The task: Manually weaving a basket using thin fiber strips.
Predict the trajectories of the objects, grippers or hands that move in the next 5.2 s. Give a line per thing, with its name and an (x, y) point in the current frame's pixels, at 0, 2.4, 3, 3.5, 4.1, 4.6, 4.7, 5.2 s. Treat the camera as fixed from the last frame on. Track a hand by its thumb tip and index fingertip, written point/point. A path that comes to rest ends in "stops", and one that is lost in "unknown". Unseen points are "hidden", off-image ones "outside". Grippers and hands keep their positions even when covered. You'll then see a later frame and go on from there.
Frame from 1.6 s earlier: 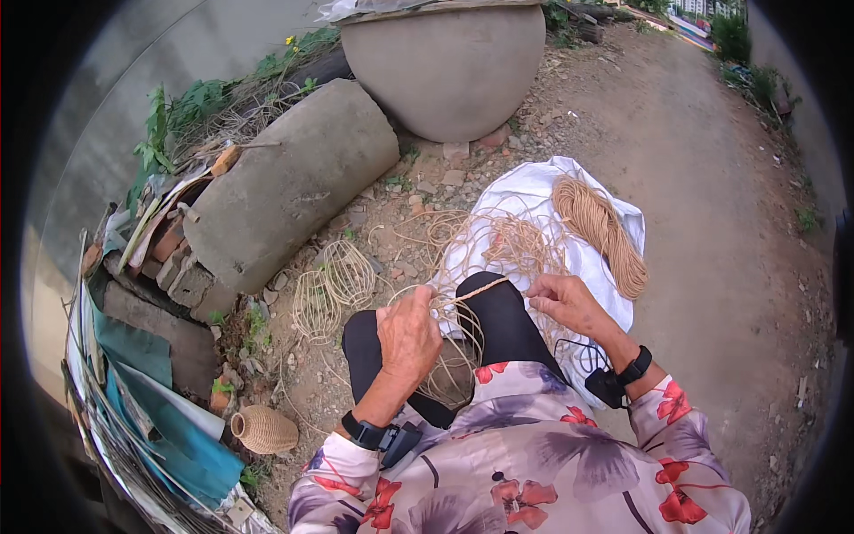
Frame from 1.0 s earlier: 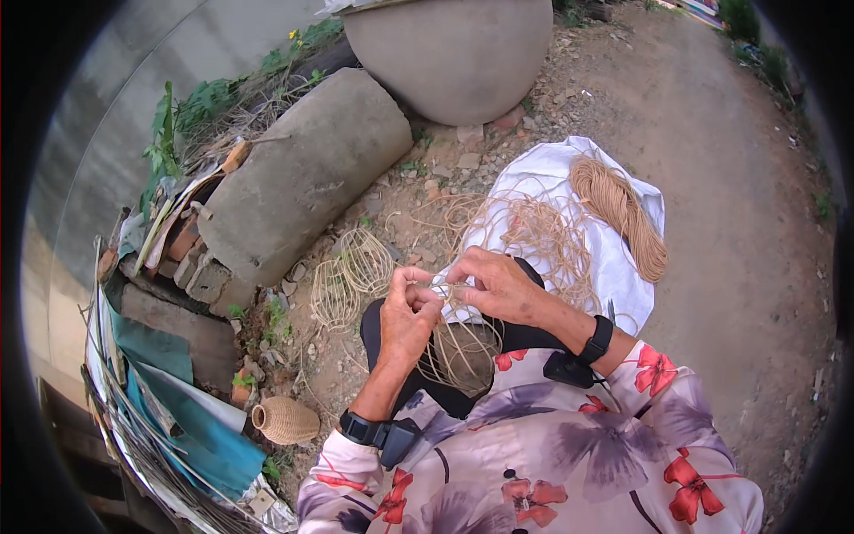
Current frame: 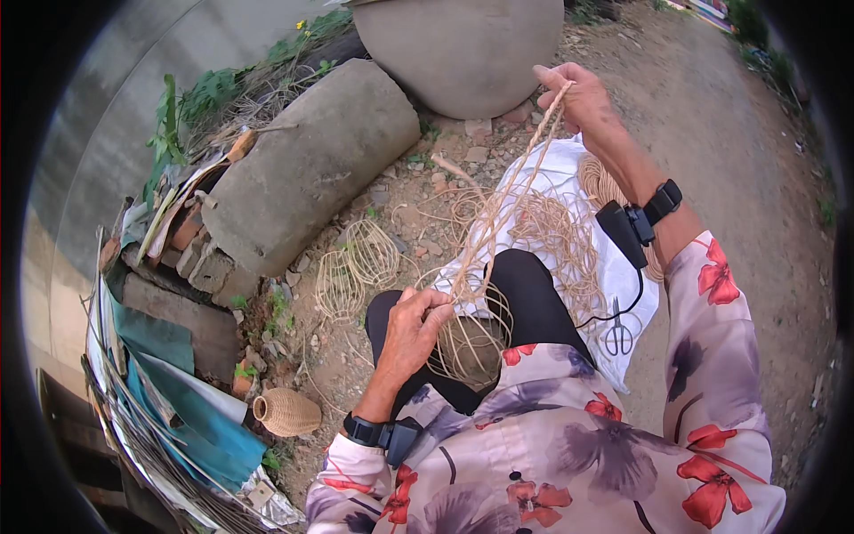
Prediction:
unfinished wicker basket frame: (467, 327) (462, 337) (459, 347) (462, 350) (405, 279) (423, 307) (436, 316) (459, 332)
tan twisted fiber strand: (514, 180) (471, 300) (471, 289) (468, 300) (463, 272) (511, 296) (502, 310) (486, 307)
left hand: (448, 309)/(444, 304) (456, 311)/(447, 302) (470, 297)/(465, 289) (462, 308)/(458, 297) (382, 257)/(382, 266) (426, 278)/(420, 285) (439, 287)/(431, 293) (473, 325)/(465, 322)
right hand: (539, 82)/(549, 85) (483, 335)/(482, 316) (477, 330)/(472, 320) (473, 319)/(475, 311) (552, 283)/(559, 282) (605, 270)/(610, 249) (546, 309)/(551, 288) (500, 300)/(503, 305)

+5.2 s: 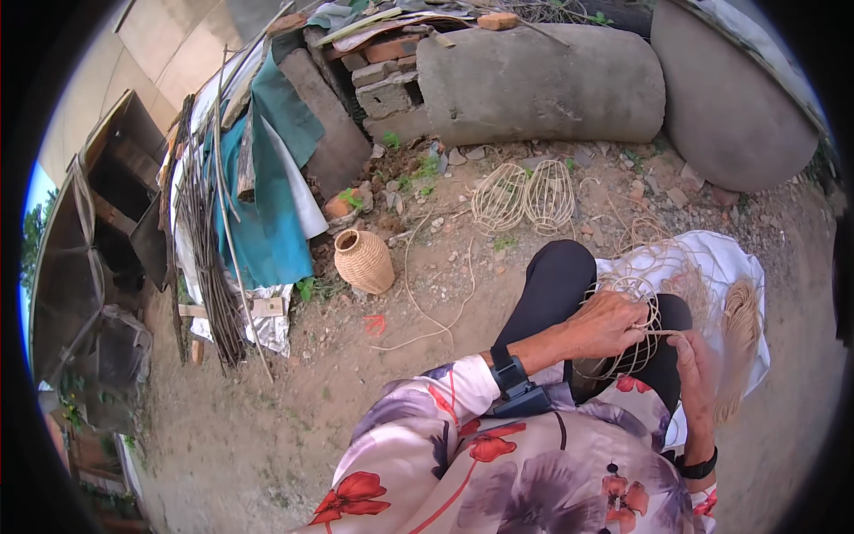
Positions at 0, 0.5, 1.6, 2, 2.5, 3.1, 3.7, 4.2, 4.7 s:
unfinished wicker basket frame: (621, 331) (619, 326) (628, 334) (630, 335) (632, 335) (635, 336) (635, 335) (637, 333) (643, 339)
tan twisted fiber strand: (660, 332) (653, 323) (770, 349) (669, 287) (662, 306) (643, 343) (653, 334) (650, 322) (678, 325)
left hand: (635, 336)/(631, 328) (643, 321)/(653, 306) (615, 330)/(624, 316) (627, 317)/(630, 306) (630, 321)/(632, 311) (632, 329)/(635, 316) (634, 325)/(629, 316) (636, 316)/(635, 313) (654, 310)/(641, 303)
right hand: (681, 338)/(673, 342) (653, 334)/(654, 339) unknown

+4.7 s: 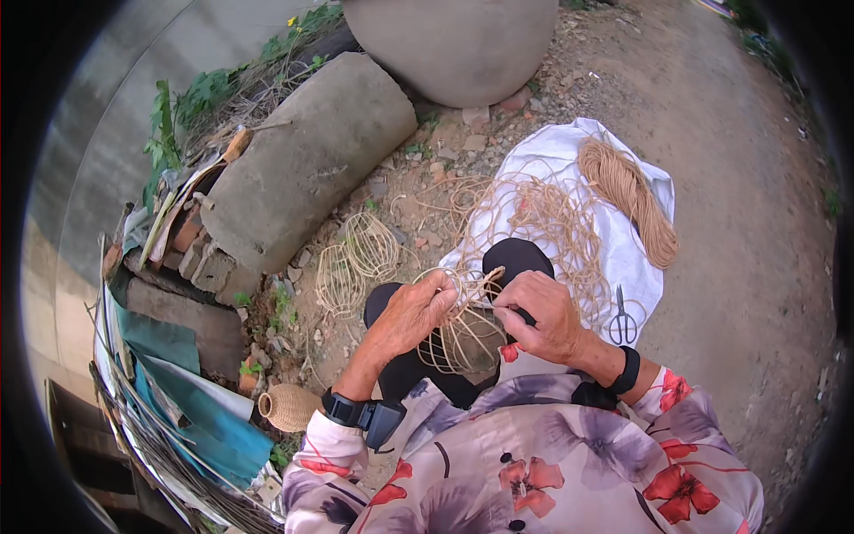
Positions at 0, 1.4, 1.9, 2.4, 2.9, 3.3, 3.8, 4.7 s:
tan twisted fiber strand: (486, 283) (468, 282) (487, 294) (471, 270) (499, 290) (575, 269) (489, 301) (486, 281)
left hand: (453, 294)/(444, 295) (453, 282)/(445, 285) (478, 290)/(464, 287) (451, 257)/(450, 269) (451, 255)/(447, 267) (444, 260)/(444, 272) (453, 288)/(446, 283) (470, 279)/(460, 263)
right hand: (502, 315)/(505, 302) (447, 327)/(444, 310) (495, 347)/(497, 325) (477, 242)/(481, 259) (531, 324)/(550, 329) (726, 256)/(724, 271) (502, 316)/(508, 295) (496, 283)/(504, 285)

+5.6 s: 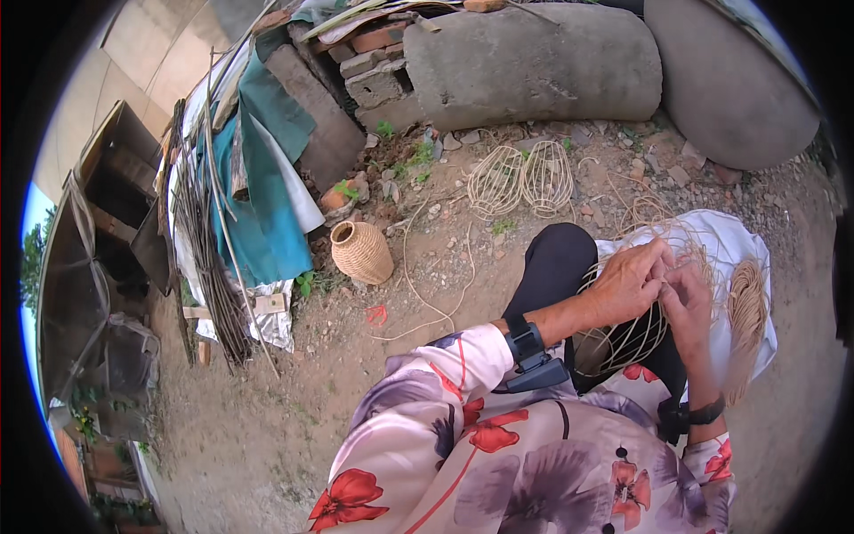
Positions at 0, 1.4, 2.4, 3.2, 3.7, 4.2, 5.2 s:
tan twisted fiber strand: (663, 278) hidden hidden hidden hidden hidden (720, 327)
finished woven vase basket: (362, 252) (363, 251) (423, 266) (368, 244) (352, 257) (359, 250) (360, 254)
left hand: (657, 283)/(660, 263) (351, 255)/(348, 244) (410, 221)/(405, 243) (352, 237)/(350, 244) (341, 255)/(337, 251) (355, 249)/(351, 235) (637, 313)/(652, 282)
right hand: (665, 287)/(666, 283) (676, 277)/(673, 290) (685, 286)/(679, 294) (683, 287)/(677, 292) (679, 278)/(675, 292) (670, 282)/(670, 291) (763, 379)/(772, 376)

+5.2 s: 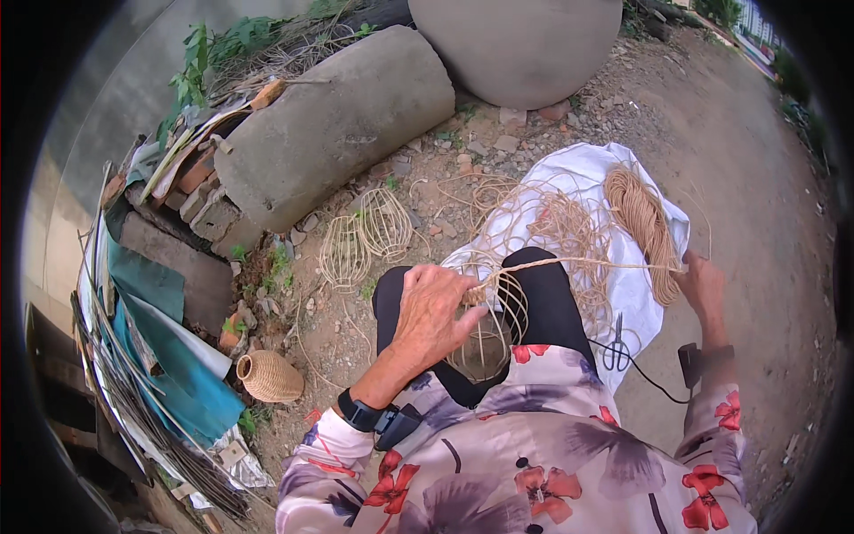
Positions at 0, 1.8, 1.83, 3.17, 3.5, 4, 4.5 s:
tan twisted fiber strand: (587, 263) (502, 291) (500, 292) (487, 289) (493, 291) (493, 288) (557, 197)
left hand: (479, 314)/(475, 281) (485, 292)/(490, 282) (484, 293)/(490, 283) (477, 298)/(485, 284) stops
right hand: (677, 266)/(686, 256) (509, 302)/(516, 303) (506, 301)/(514, 302) (494, 292)/(500, 292) (504, 296)/(512, 299) (501, 296)/(515, 301) (639, 171)/(637, 161)

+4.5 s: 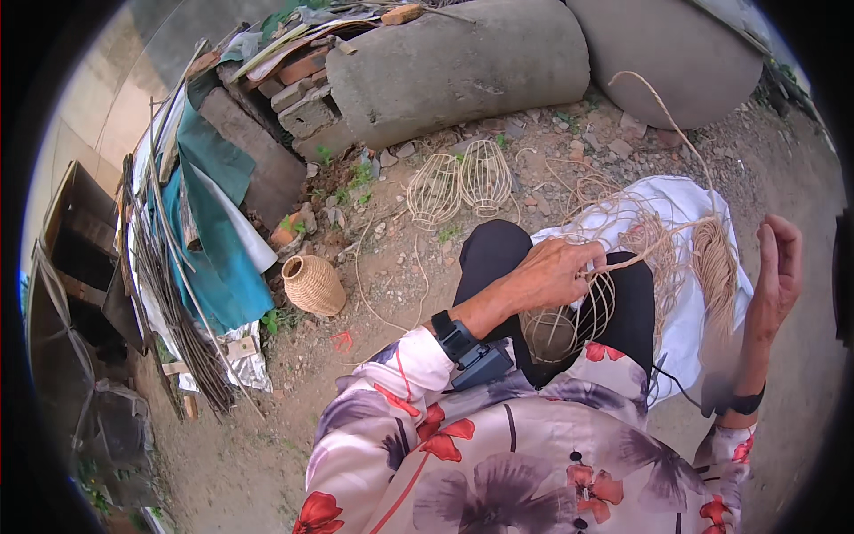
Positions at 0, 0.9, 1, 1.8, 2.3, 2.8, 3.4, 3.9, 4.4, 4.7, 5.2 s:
tan twisted fiber strand: (687, 220) (603, 269) (597, 276) (604, 292) (630, 335) (630, 327) (633, 304) (646, 309) (638, 302) (552, 265) (572, 299)
left hand: (580, 280)/(595, 268) (575, 287)/(597, 261) (570, 289)/(583, 269) (573, 288)/(570, 279) (575, 304)/(573, 281) (576, 299)/(580, 278) (574, 298)/(577, 276) (571, 293)/(574, 274) (579, 289)/(571, 281) (581, 296)/(569, 286) (571, 282)/(569, 277)
right hand: (761, 232)/(762, 223) (595, 306)/(601, 296) (594, 304)/(601, 296) (609, 367)/(615, 366) (680, 395)/(663, 401) (689, 358)/(687, 351) (636, 311)/(657, 293) (710, 341)/(700, 346) (689, 302)/(678, 288) (617, 297)/(612, 285) (589, 295)/(585, 296)

